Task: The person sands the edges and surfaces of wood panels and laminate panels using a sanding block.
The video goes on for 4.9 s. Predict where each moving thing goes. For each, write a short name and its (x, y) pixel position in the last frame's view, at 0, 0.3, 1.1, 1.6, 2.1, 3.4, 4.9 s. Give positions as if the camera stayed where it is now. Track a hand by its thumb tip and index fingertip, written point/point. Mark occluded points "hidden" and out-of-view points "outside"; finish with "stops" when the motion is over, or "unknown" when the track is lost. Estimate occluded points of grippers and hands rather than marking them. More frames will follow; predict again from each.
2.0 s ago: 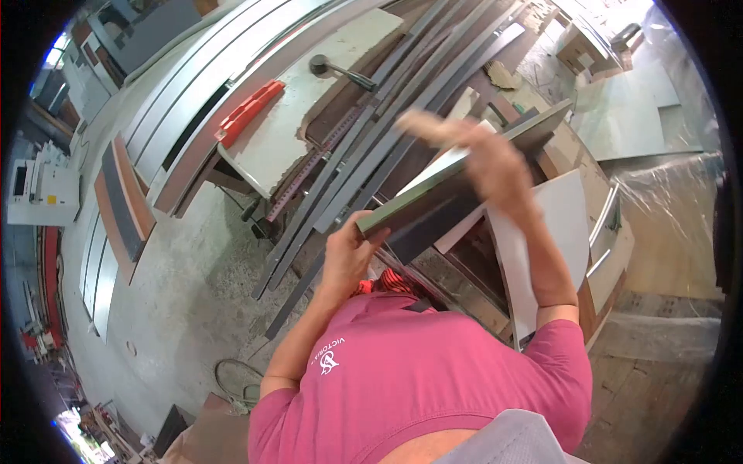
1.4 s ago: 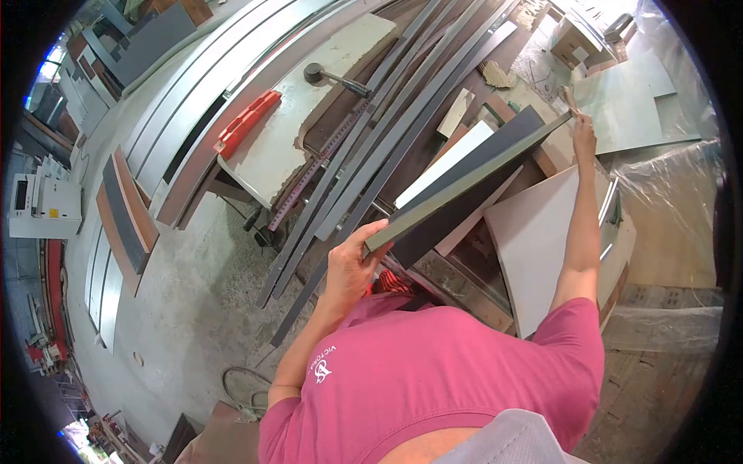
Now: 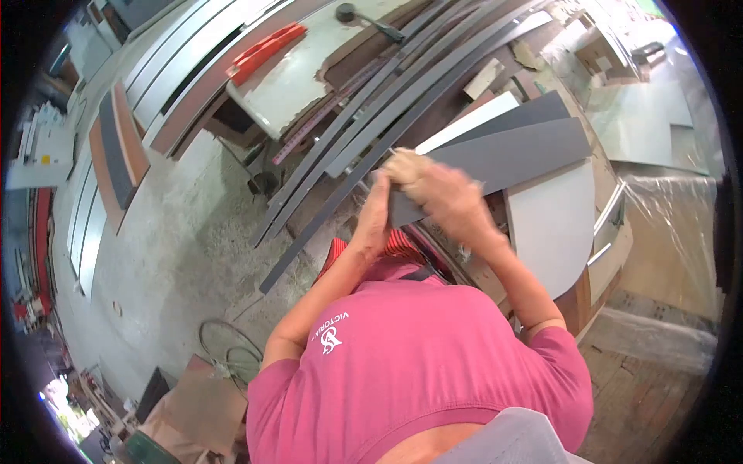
tan sanding block with sandpaper: (405, 168) (521, 124) (462, 159) (528, 125) (546, 147) (619, 177) (505, 210)
long gray laminate panel: (493, 162) (486, 167) (516, 161) (517, 171) (520, 177) (222, 83) (104, 169)
left hand: (385, 175)/(403, 172) (399, 176)/(395, 167) (431, 205)/(425, 180) (446, 218)/(444, 190) (466, 223)/(454, 193) (140, 262)/(156, 235) (106, 216)/(139, 200)
right hand: (439, 193)/(429, 176) (517, 155)/(520, 139) (490, 180)/(480, 170) (554, 153)/(556, 139) (577, 157)/(580, 149) (621, 180)/(618, 178) (508, 228)/(508, 213)

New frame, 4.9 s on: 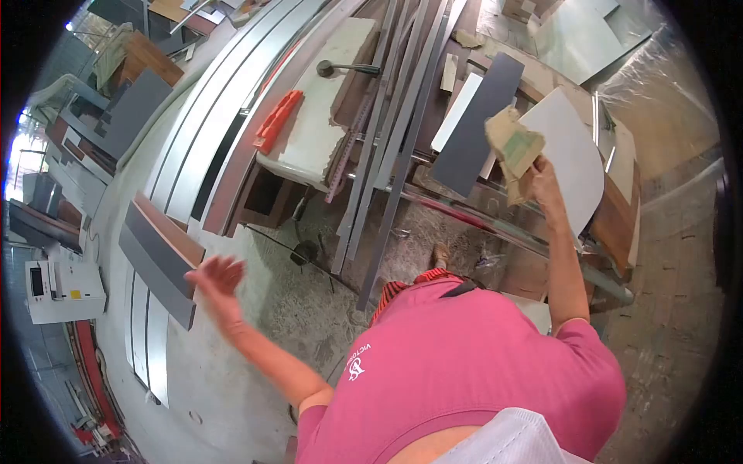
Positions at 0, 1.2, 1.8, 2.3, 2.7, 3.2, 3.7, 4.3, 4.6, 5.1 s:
tan sanding block with sandpaper: (514, 148) (499, 80) (522, 61) (498, 53) (493, 77) (499, 60) (507, 83) (448, 153) (486, 126) (552, 68)
long dark gray laminate panel: (477, 124) (493, 116) (496, 111) (506, 102) (504, 101) (504, 132) (503, 136) (506, 124) (507, 140) (455, 182)
left hand: (191, 274)/(220, 257) (441, 172)/(450, 172) (456, 167)/(451, 166) (474, 146)/(458, 139) (470, 159)/(458, 147) (452, 196)/(466, 178) (451, 199)/(446, 171) (453, 180)/(442, 174) (470, 193)/(456, 180) (400, 220)/(398, 207)
right hand: (524, 159)/(518, 149) (517, 96)/(508, 79) (523, 66)/(515, 57) (527, 78)/(516, 59) (520, 88)/(503, 74) (519, 75)/(505, 62) (519, 94)/(508, 85) (475, 148)/(457, 139) (514, 128)/(497, 118) (563, 87)/(563, 84)

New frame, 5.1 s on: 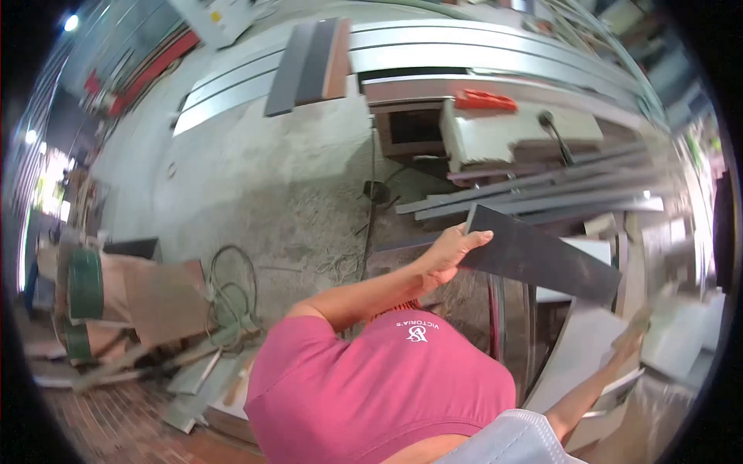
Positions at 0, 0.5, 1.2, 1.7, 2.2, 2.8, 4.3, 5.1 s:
tan sanding block with sandpaper: (648, 311) (618, 312) (581, 368) (586, 342) (553, 254) (578, 240) (616, 253) (629, 248)
long dark gray laminate panel: (540, 255) (360, 80) (296, 66) (310, 57) (303, 61) stops
small white rectangular panel: (580, 264) (580, 264) (580, 264) (580, 264) (580, 264) (580, 264) (585, 264) (599, 251)
left hand: (486, 230)/(491, 226) (277, 120)/(290, 118) (282, 89)/(290, 87) (293, 80)/(297, 93) (530, 256)/(527, 265) (548, 263)/(545, 272) (570, 250)/(565, 254) (579, 229)/(578, 231)
right hand: (638, 330)/(640, 329) (625, 322)/(624, 320) (581, 379)/(580, 373) (585, 352)/(587, 349) (559, 281)/(560, 261) (581, 267)/(581, 249) (614, 267)/(616, 256) (619, 274)/(624, 264)

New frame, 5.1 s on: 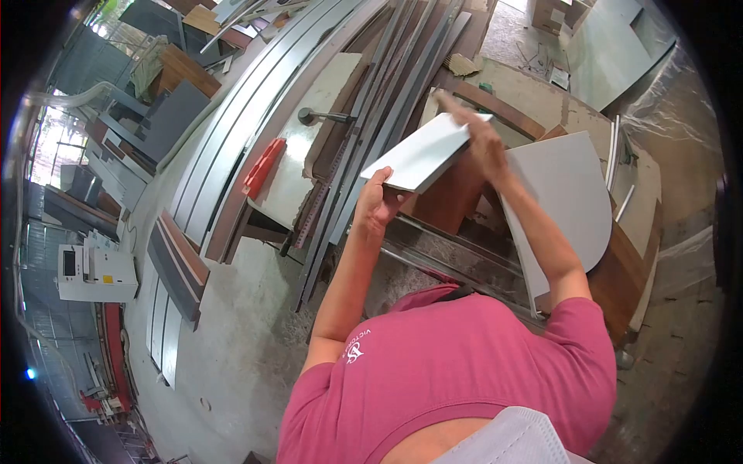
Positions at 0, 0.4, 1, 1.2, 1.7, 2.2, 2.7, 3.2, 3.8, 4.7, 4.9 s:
tan sanding block with sandpaper: (450, 104) (466, 85) (339, 216) (394, 202) (388, 202) (512, 84) (511, 152) (539, 231) (582, 230) (480, 121) (460, 122)
small white rectangular panel: (424, 153) (428, 148) (432, 159) (425, 206) (419, 236) (305, 247) (161, 270) (162, 258) (167, 269) stops
left hand: (388, 167)/(396, 164) (387, 176)/(398, 175) (367, 236)/(358, 221) (373, 255)/(374, 232) (385, 278)/(398, 262) (257, 290)/(261, 274) (166, 294)/(168, 286) (159, 276)/(166, 275) (320, 265)/(340, 254) (436, 227)/(451, 235) (425, 230)/(436, 237)
right hand: (472, 131)/(466, 118) (482, 111)/(470, 98) (393, 208)/(363, 204) (445, 193)/(416, 191) (419, 202)/(400, 197) (523, 94)/(528, 85) (522, 161)/(535, 154) (545, 256)/(553, 246) (586, 248)/(592, 240) (497, 132)/(492, 121) (476, 125)/(472, 122)

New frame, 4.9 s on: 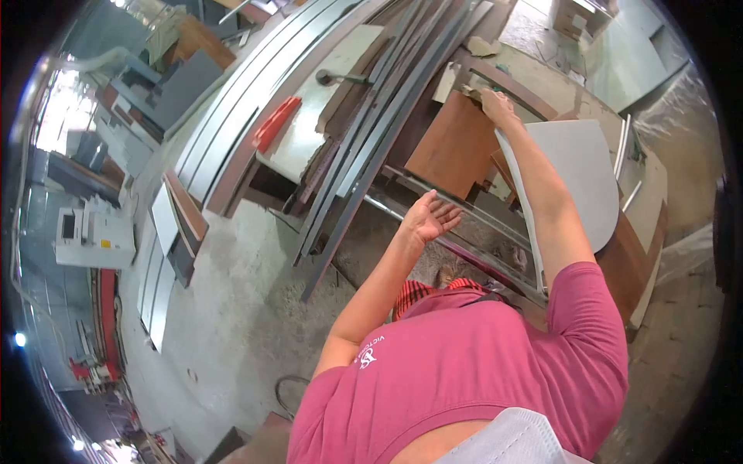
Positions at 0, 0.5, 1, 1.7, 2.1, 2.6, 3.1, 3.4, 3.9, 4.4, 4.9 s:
tan sanding block with sandpaper: (476, 93) (438, 123) (443, 158) (381, 190) (470, 90) (471, 99) (442, 204) (417, 241) (378, 188) (360, 118) (338, 188)
notched reddish-brown wood panel: (453, 145) (443, 159) (435, 178) (431, 184) (429, 168) (443, 173) (436, 214) (437, 211) (428, 212) (348, 225) (161, 233)
left hand: (434, 189)/(444, 202) (427, 188)/(433, 193) (412, 222)/(416, 221) (413, 228)/(410, 218) (410, 230)/(399, 211) (403, 234)/(400, 208) (410, 241)/(387, 219) (380, 239)/(400, 225) (396, 240)/(393, 228) (319, 280)/(311, 264) (151, 274)/(158, 262)
right hand: (491, 97)/(487, 94) (461, 135)/(450, 129) (462, 181)/(450, 172) (418, 197)/(400, 194) (485, 110)/(480, 97) (498, 130)/(485, 116) (474, 222)/(459, 211) (456, 246)/(438, 241) (423, 204)/(402, 195) (410, 125)/(394, 114) (357, 189)/(359, 176)

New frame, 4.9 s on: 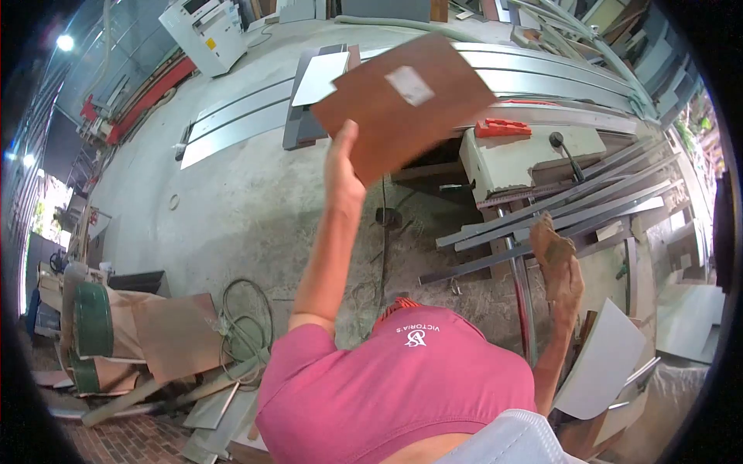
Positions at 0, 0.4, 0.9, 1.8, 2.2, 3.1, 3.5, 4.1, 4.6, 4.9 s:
tan sanding block with sandpaper: (550, 247) (561, 286) (556, 297) (602, 409) (609, 395) (607, 314) (631, 379) (606, 463) (616, 443) (593, 362)
notched reddish-brown wood panel: (403, 107) (321, 80) (322, 72) (351, 90) stops
light gray panel with rounded corner: (602, 362) (602, 362) (602, 362) (602, 362) (602, 358) (593, 357) (594, 357) (610, 366) (641, 325) (617, 317)
left hand: (349, 123)/(354, 118) (299, 88)/(307, 87) (307, 76)/(308, 82) (566, 388)/(558, 391) (572, 385)/(564, 390) (567, 361)/(559, 360) (556, 350)/(580, 345) (602, 362)/(615, 370) (677, 333)/(671, 326) (644, 295)/(637, 292)
right hand: (566, 265)/(567, 255) (570, 299)/(572, 291) (564, 316)/(571, 311) (585, 427)/(592, 423) (596, 409)/(602, 401) (608, 338)/(609, 328) (629, 389)/(633, 382) outside (599, 450)/(607, 449) (580, 387)/(590, 379)

